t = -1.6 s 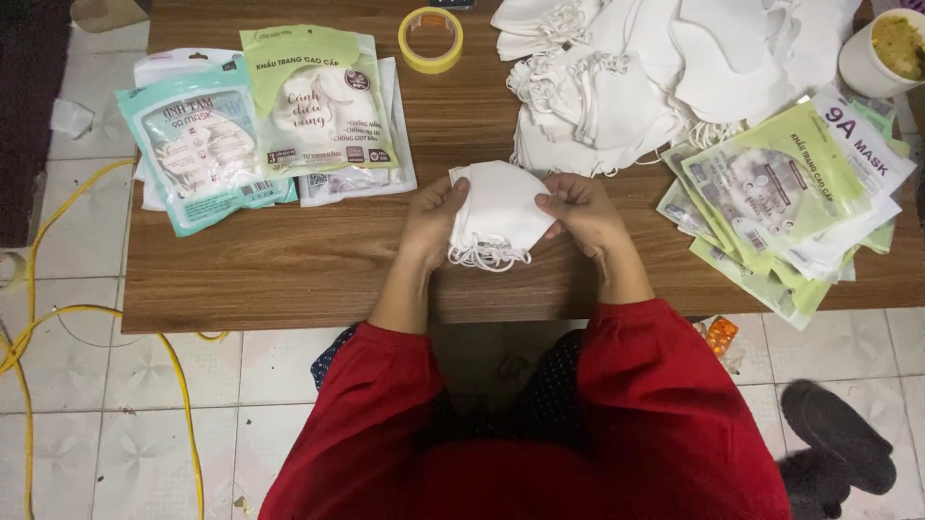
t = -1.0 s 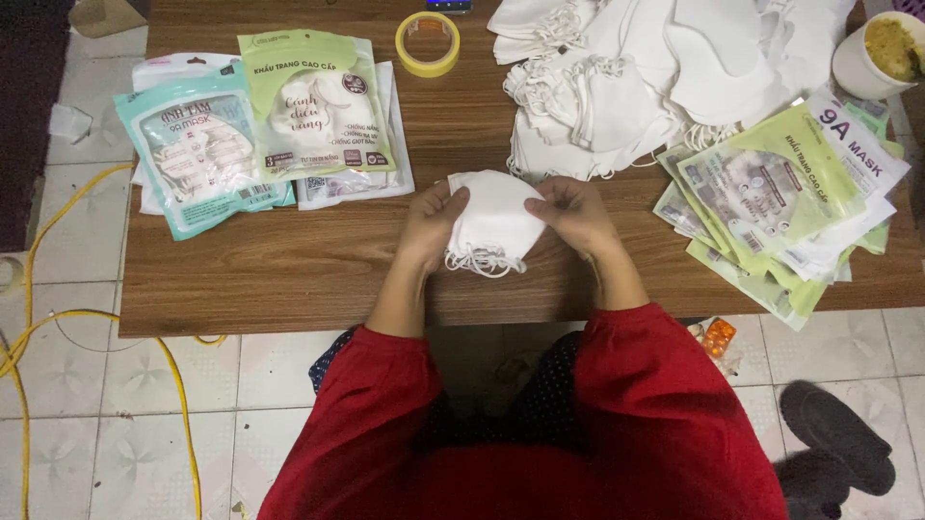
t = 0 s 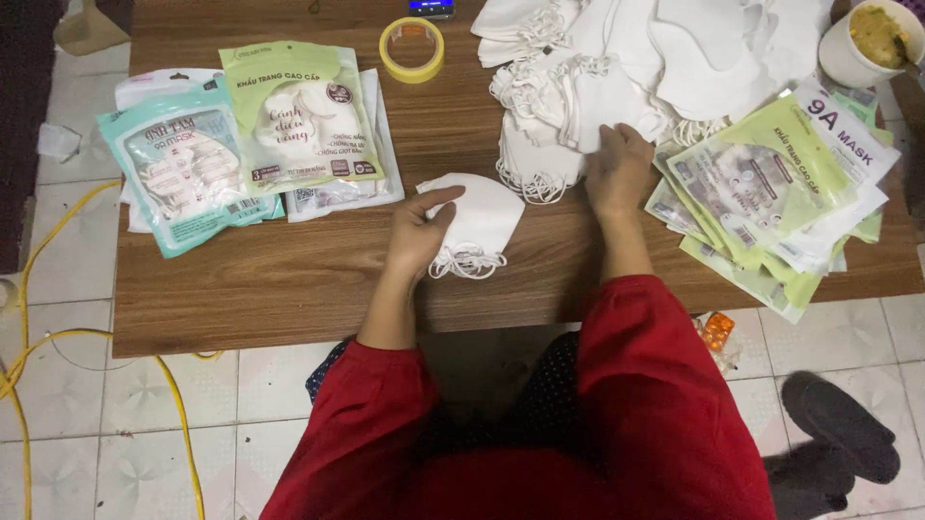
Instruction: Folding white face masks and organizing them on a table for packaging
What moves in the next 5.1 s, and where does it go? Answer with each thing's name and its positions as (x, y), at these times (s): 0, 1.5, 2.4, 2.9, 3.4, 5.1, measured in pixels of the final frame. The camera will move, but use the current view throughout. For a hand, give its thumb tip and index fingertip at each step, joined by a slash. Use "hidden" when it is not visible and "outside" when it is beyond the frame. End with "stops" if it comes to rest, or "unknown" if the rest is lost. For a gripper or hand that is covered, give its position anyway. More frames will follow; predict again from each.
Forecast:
stack of white face masks: (474, 222) (478, 234) (467, 239) (468, 241) (472, 227) (467, 241)
white face mask: hidden (602, 112) (501, 227) (489, 233) hidden hidden
white face mask: hidden hidden hidden hidden (602, 112) (484, 234)
left hand: (452, 205)/(460, 189) (460, 202)/(458, 204) (450, 194)/(455, 185) (458, 197)/(467, 191) (441, 188)/(453, 185) (455, 201)/(467, 202)
right hand: (596, 157)/(607, 129) (588, 150)/(586, 130) (501, 187)/(495, 176) (485, 190)/(482, 184) (583, 147)/(577, 137) (479, 198)/(477, 195)

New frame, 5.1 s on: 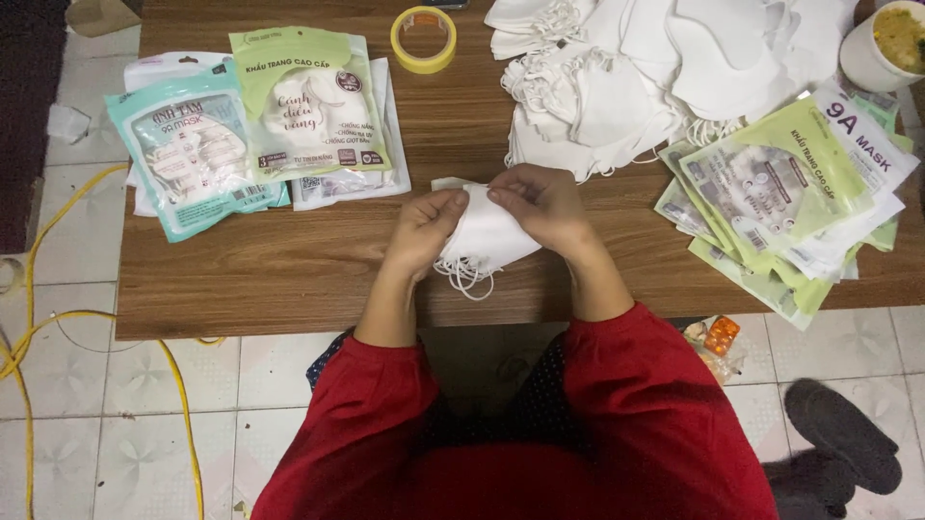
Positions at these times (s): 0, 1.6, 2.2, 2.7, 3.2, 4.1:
white face mask: hidden (524, 237) (537, 227) (509, 253) hidden hidden
right hand: (491, 192)/(490, 189) (515, 209)/(512, 192) (534, 202)/(535, 187) (502, 229)/(500, 211) (597, 155)/(598, 140) (591, 138)/(590, 128)

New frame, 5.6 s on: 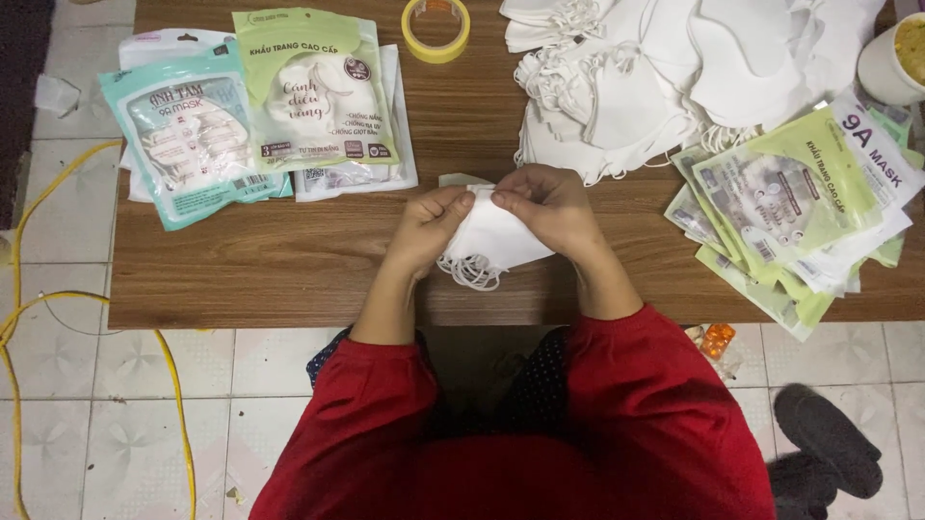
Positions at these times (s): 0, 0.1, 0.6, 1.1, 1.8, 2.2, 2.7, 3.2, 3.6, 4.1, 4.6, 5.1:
white face mask: hidden hidden (635, 101) (633, 102) (498, 226) (499, 229) hidden hidden hidden hidden hidden hidden
white face mask: hidden hidden hidden hidden hidden hidden hidden (628, 105) (628, 103) (623, 108) (506, 238) (502, 233)
left hand: (473, 193)/(484, 192) (472, 195)/(484, 194) (455, 181)/(459, 175) (453, 180)/(455, 175) (468, 190)/(471, 184) (470, 194)/(477, 189) (461, 191)/(462, 181) (453, 179)/(453, 173) (456, 180)/(456, 174) (450, 177)/(451, 170) (467, 189)/(469, 180) (480, 200)/(478, 187)
right hand: (494, 196)/(499, 191) (494, 195)/(498, 190) (603, 143)/(601, 134) (609, 146)/(608, 131) (495, 201)/(497, 190) (491, 199)/(498, 189) (557, 154)/(553, 145) (601, 144)/(607, 125) (595, 145)/(604, 125) (650, 103)/(650, 94) (493, 207)/(498, 194) (490, 200)/(499, 191)

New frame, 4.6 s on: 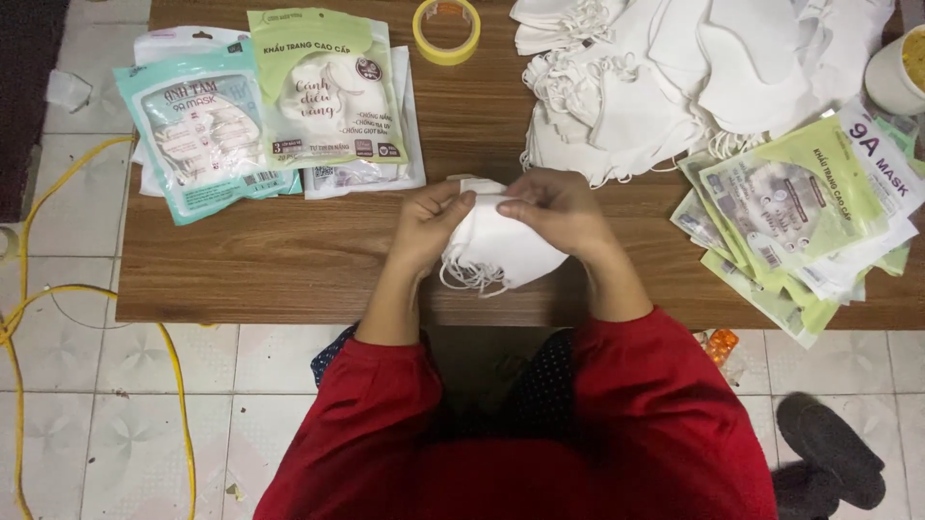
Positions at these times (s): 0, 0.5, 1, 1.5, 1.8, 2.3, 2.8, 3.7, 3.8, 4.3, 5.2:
white face mask: hidden hidden (639, 106) (650, 116) (637, 116) (513, 239) (503, 236) hidden hidden hidden hidden
left hand: (476, 189)/(478, 180) (488, 200)/(487, 187) (459, 179)/(460, 173) (461, 185)/(462, 177) (462, 187)/(466, 185) (475, 195)/(476, 184) (473, 193)/(484, 190) (455, 178)/(460, 176) stops
right hand: (501, 208)/(506, 195) (497, 201)/(507, 192) (606, 156)/(610, 136) (617, 153)/(614, 140) (665, 126)/(658, 112) (508, 203)/(508, 192) (500, 197)/(504, 190) (614, 150)/(611, 138) (614, 149)/(610, 139) (598, 153)/(596, 146) (605, 155)/(600, 143)

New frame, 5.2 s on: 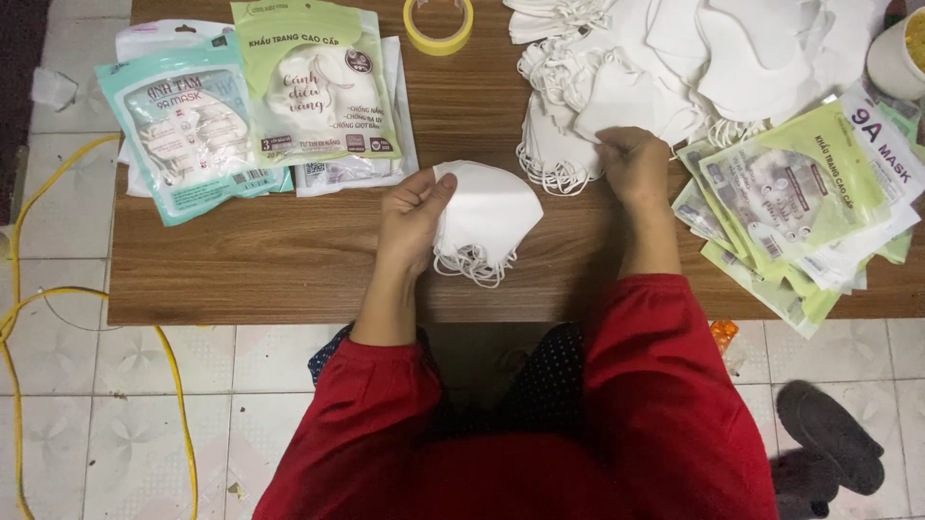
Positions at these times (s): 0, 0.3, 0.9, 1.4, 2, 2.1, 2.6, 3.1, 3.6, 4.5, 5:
stack of white face masks: (483, 218) (481, 218) (478, 234) (473, 232) (478, 227) (477, 228) (473, 234) (485, 227) (471, 213) (423, 225) (487, 250)
white face mask: (622, 104) (620, 101) (502, 221) (497, 221) hidden hidden hidden hidden hidden hidden hidden
white face mask: hidden hidden (616, 109) (616, 109) (615, 104) (617, 101) (536, 211) (491, 213) hidden hidden hidden
left hand: (455, 172)/(457, 170) (456, 175)/(457, 172) (467, 183)/(467, 175) (469, 182)/(475, 179) (458, 188)/(449, 153) (461, 187)/(470, 178) (471, 190)/(475, 178) (460, 187)/(459, 188) (439, 171)/(440, 176) (378, 159)/(380, 165) (454, 184)/(452, 189)
right hand: (604, 145)/(599, 133) (612, 132)/(606, 122) (507, 181)/(507, 173) (501, 179)/(501, 174) (585, 150)/(596, 125) (594, 140)/(593, 127) (559, 159)/(553, 151) (530, 167)/(526, 159) (553, 154)/(566, 109) (483, 222)/(495, 187) (518, 201)/(525, 164)

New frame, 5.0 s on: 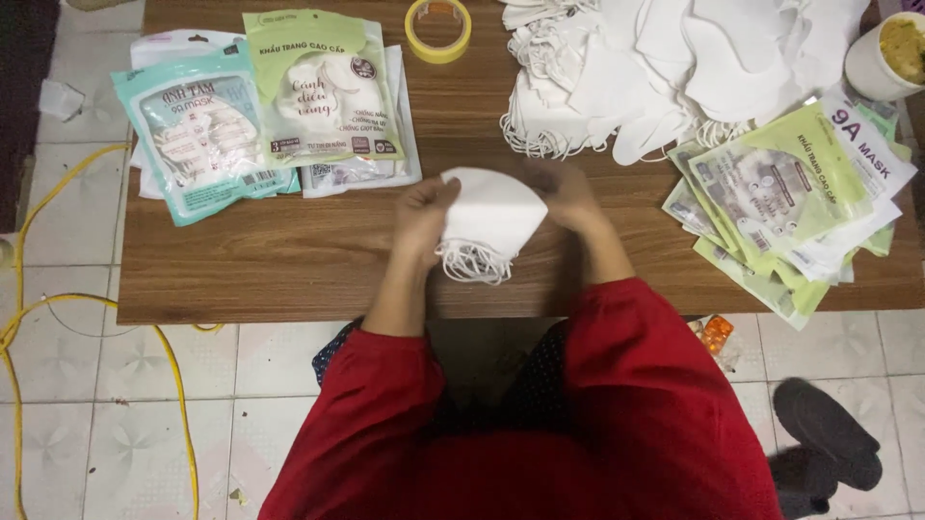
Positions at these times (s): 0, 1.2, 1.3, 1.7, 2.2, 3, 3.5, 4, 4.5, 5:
stack of white face masks: (488, 221) (571, 152) (580, 142) (571, 147) (571, 147) (571, 147) (571, 147) (571, 147) (571, 147) hidden
white face mask: hidden (444, 179) (453, 183) (461, 189) (455, 188) (460, 204) (469, 204) (467, 196) (461, 193) (456, 192)
white face mask: hidden hidden hidden hidden (560, 126) (491, 215) (482, 204) hidden hidden hidden
white face mask: hidden hidden hidden hidden hidden (584, 136) (584, 136) (569, 131) (563, 121) (514, 193)
left hand: (454, 179)/(452, 184) (400, 165)/(404, 161) (410, 169)/(416, 164) (423, 169)/(433, 165) (424, 168)/(431, 164) (451, 175)/(459, 172) (452, 176)/(460, 173) (436, 169)/(445, 166) (430, 169)/(440, 167) (437, 172)/(443, 167)
right hand: (515, 197)/(520, 163) (566, 166)/(578, 120) (565, 157)/(596, 100) (568, 153)/(581, 115) (572, 137)/(574, 132) (490, 181)/(494, 174) (501, 168)/(502, 156) (558, 157)/(574, 124) (572, 135)/(574, 131) (530, 154)/(529, 151)

